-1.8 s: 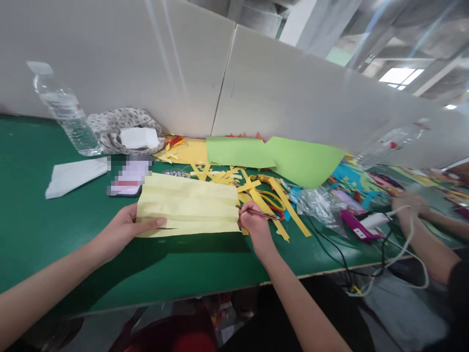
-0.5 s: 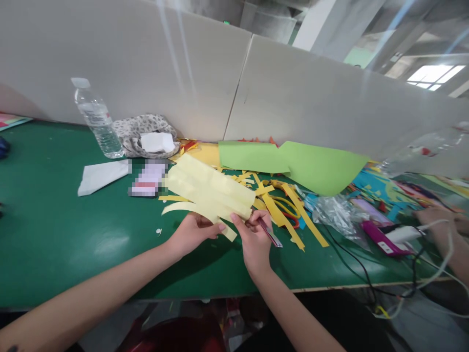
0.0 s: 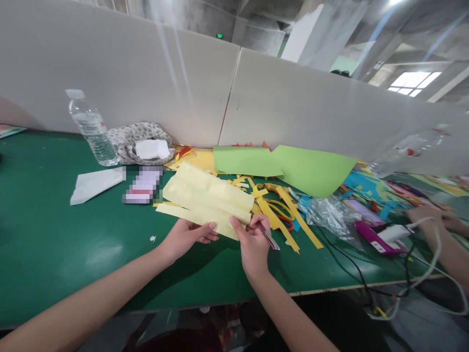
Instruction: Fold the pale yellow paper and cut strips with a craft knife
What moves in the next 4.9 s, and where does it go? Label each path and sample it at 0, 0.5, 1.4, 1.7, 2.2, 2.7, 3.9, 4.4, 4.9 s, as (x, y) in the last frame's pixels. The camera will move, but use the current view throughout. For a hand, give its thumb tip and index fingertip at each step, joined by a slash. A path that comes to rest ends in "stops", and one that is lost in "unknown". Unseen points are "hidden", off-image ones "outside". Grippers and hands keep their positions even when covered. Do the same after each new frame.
pale yellow creased paper sheet: (209, 197) (210, 194) (209, 201) (193, 220) (205, 206) (217, 198) (220, 207) (220, 211) (226, 214)
pink craft knife: (267, 236) (268, 235) (272, 214) (271, 217) (275, 224) (277, 228) (250, 229) (232, 220) (240, 217)
pale yellow paper strip: (196, 218) (199, 216) (202, 225) (210, 241) (207, 228) (215, 216) (213, 233) stops
left hand: (217, 223)/(217, 233) (212, 216)/(215, 232) (212, 223)/(217, 236) (215, 236)/(219, 251) (210, 228)/(212, 228) (206, 224)/(206, 209) (213, 223)/(209, 213) (216, 223)/(211, 219) (215, 224)/(209, 213)
right hand: (234, 218)/(253, 223) (237, 217)/(255, 224) (248, 214)/(260, 212) (237, 220)/(248, 213) (241, 217)/(258, 214) (246, 212)/(266, 215) (229, 226)/(241, 225) (221, 220)/(227, 221) (231, 206)/(236, 214)

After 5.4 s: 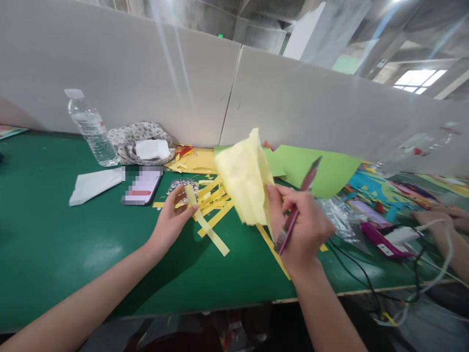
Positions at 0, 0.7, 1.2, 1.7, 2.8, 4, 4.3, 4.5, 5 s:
pale yellow creased paper sheet: (246, 180) (202, 218) (203, 219) (200, 210) (187, 177) (204, 218) stops
pink craft knife: (298, 206) (219, 250) (227, 249) (241, 231) (272, 220) (225, 234) (214, 244) (210, 247) (208, 246)
pale yellow paper strip: (204, 224) hidden hidden (217, 242) (229, 211) hidden hidden hidden hidden
left hand: (197, 204)/(190, 188) (171, 226)/(171, 218) (170, 240)/(166, 211) (163, 229)/(162, 226) (142, 203)/(135, 196) (166, 247)/(175, 245) (164, 250)/(172, 248) stops
right hand: (267, 195)/(274, 211) (207, 238)/(207, 248) (212, 238)/(207, 242) (219, 230)/(231, 236) (257, 202)/(262, 215) (209, 235)/(209, 233) (194, 247)/(200, 249) (187, 248)/(191, 251) (192, 244)/(196, 250)

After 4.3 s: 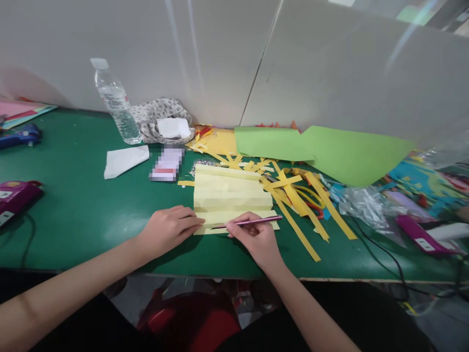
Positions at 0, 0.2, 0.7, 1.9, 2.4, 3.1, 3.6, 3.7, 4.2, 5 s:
pink craft knife: (248, 222) (243, 225) (240, 224) (279, 219) (249, 226) (245, 228) (233, 225) (231, 225) (227, 225) (228, 224)
left hand: (197, 224)/(201, 223) (196, 224)/(201, 223) (197, 224)/(201, 223) (199, 226)/(204, 221) (199, 226)/(204, 222) (187, 235)/(193, 231) (186, 239)/(194, 234) stops
right hand: (228, 223)/(232, 225) (220, 224)/(223, 227) (225, 220)/(227, 226) (262, 215)/(265, 218) (229, 225)/(232, 228) (236, 221)/(239, 228) (224, 217)/(229, 227) (223, 218)/(228, 228) (219, 219)/(223, 228) (219, 218)/(223, 226)

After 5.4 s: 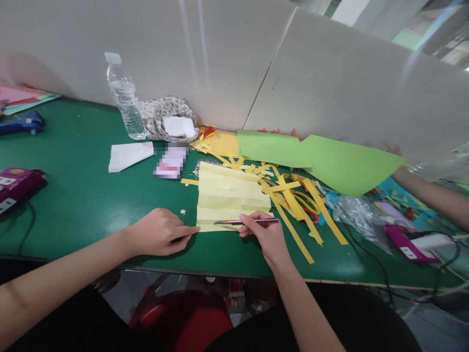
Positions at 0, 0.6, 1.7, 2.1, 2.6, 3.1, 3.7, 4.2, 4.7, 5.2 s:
pink craft knife: (247, 222) (242, 220) (248, 223) (272, 219) (252, 222) (246, 223) (280, 219) (257, 221) (253, 221) (277, 217)
right hand: (241, 215)/(245, 223) (236, 212)/(240, 223) (242, 214)/(246, 224) (264, 212)/(270, 221) (246, 215)/(249, 225) (243, 218)/(246, 226) (276, 214)/(278, 221) (253, 216)/(255, 222) (248, 214)/(250, 223) (272, 212)/(275, 218)

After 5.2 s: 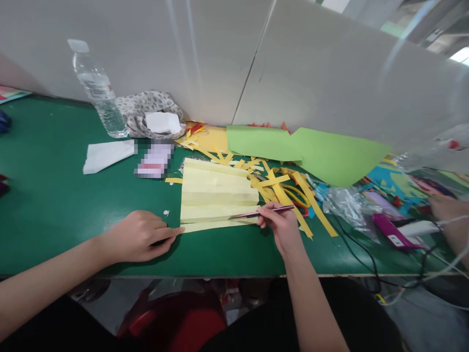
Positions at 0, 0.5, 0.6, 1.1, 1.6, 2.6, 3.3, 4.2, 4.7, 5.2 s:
pink craft knife: (262, 212) (278, 211) (280, 211) (305, 210) (231, 218) (306, 211) (246, 216) (301, 210) (257, 216) (271, 211)
right hand: (258, 207)/(261, 214) (275, 206)/(278, 212) (278, 206)/(282, 212) (300, 205)/(306, 212) (227, 212)/(230, 221) (300, 206)/(304, 213) (242, 211)/(245, 218) (294, 205)/(296, 209) (249, 211)/(251, 217) (266, 207)/(267, 213)

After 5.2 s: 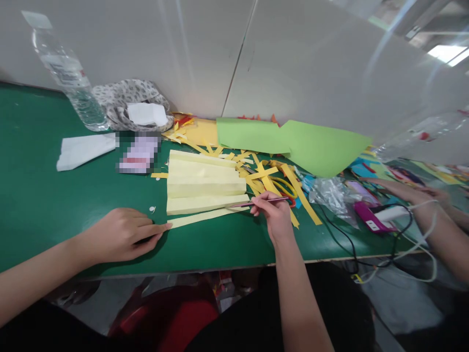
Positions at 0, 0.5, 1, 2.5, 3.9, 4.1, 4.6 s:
pale yellow creased paper sheet: (205, 183) (205, 183) (205, 183) (261, 153) (206, 190) (206, 190) (204, 185)
pink craft knife: (258, 202) (284, 200) (262, 204) (294, 205) (226, 213) (219, 222) (220, 216)
pale yellow paper strip: (207, 215) (207, 215) (207, 215) (170, 174) hidden hidden hidden
left hand: (158, 233)/(172, 227) (158, 234)/(170, 227) (159, 234)/(170, 227) (149, 203)/(153, 187) (154, 216)/(155, 215) (158, 227)/(172, 219) (163, 235)/(181, 219)
right hand: (253, 198)/(255, 204) (278, 195)/(280, 201) (256, 200)/(258, 206) (267, 199)/(274, 209) (216, 228)/(213, 231) (218, 229)/(210, 238) (215, 230)/(209, 237)

